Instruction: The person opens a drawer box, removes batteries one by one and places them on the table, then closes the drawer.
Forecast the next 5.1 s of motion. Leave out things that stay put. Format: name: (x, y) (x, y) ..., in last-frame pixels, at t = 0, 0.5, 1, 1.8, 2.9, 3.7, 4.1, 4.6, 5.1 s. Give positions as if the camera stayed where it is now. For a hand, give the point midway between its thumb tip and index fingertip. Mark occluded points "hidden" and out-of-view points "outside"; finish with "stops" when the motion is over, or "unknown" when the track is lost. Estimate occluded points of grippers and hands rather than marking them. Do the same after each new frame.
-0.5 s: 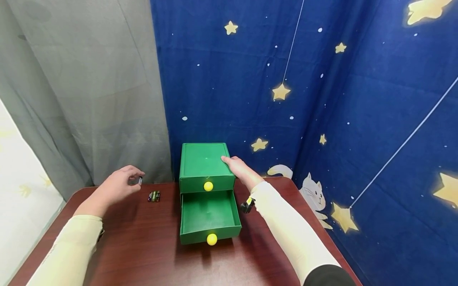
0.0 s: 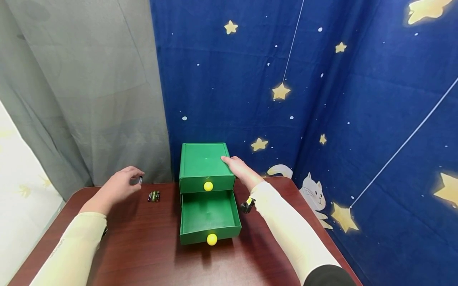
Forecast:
small silver and purple battery: (140, 180) (140, 183) (143, 190) (145, 196) (146, 196) hidden hidden (147, 198) (147, 198)
left hand: (137, 181) (137, 184) (140, 190) (139, 197) (142, 197) (144, 188) (174, 200) (208, 256) (213, 254)

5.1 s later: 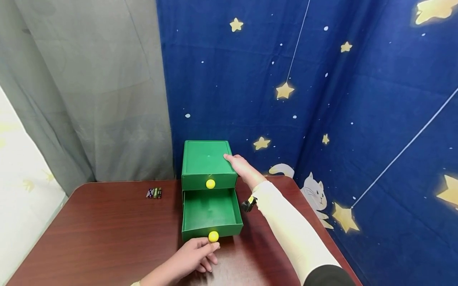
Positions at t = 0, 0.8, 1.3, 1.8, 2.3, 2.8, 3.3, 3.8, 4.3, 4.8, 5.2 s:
green drawer with yellow knob: (212, 216) (210, 213) (211, 210) (211, 208) (211, 207) (211, 205) (210, 203) (210, 202) (209, 200) stops
left hand: (214, 251) (214, 236) (214, 226) (214, 223) (214, 220) (213, 216) (212, 212) (211, 207) (210, 204) stops

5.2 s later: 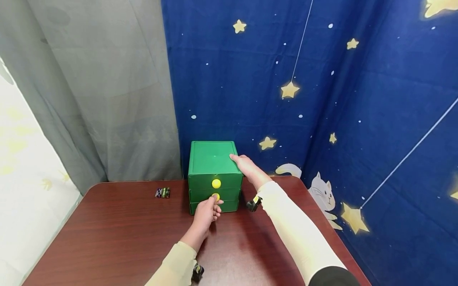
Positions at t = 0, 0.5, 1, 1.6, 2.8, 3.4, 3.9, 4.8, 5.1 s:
green drawer with yellow knob: (216, 207) (216, 207) (216, 207) (215, 206) (215, 207) (215, 209) (215, 212) (215, 217) (215, 218)
left hand: (216, 199) (216, 199) (209, 215) (215, 212) (214, 213) (214, 219) (215, 225) (216, 235) (215, 238)

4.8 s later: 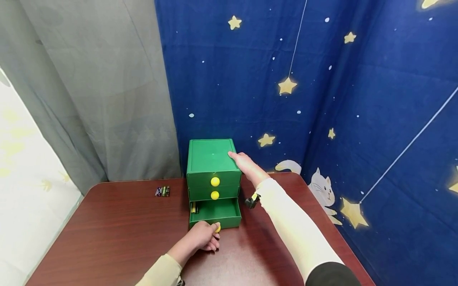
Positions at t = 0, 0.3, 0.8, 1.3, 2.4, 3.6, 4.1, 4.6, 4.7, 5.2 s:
green drawer with yellow knob: (215, 214) (215, 215) (216, 218) (216, 220) (217, 226) stops
left hand: (215, 233) (215, 236) (215, 241) (216, 245) (217, 256) (205, 224) (197, 226) stops

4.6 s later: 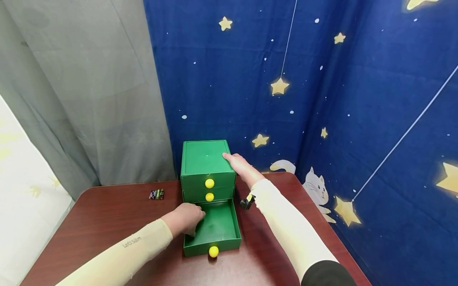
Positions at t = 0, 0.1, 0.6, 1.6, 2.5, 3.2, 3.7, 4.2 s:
black and blue battery: hidden hidden hidden (191, 217) (164, 194) (147, 182) (139, 181) (136, 179)
left hand: (192, 229) (192, 228) (191, 230) (189, 222) (162, 197) (143, 184) (137, 182) (134, 179)

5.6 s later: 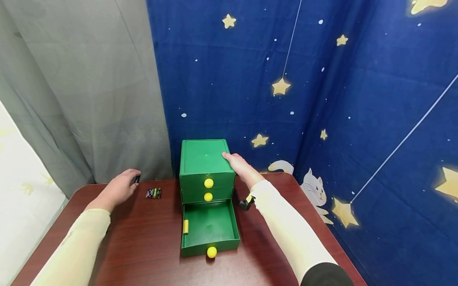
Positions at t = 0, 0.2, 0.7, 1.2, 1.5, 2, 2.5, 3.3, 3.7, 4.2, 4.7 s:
black and blue battery: (137, 180) (138, 182) (142, 187) (143, 192) stops
left hand: (134, 179) (135, 182) (139, 187) (139, 191) (140, 193) (141, 193) (141, 193) (139, 188) (142, 187) (169, 204) (191, 223)

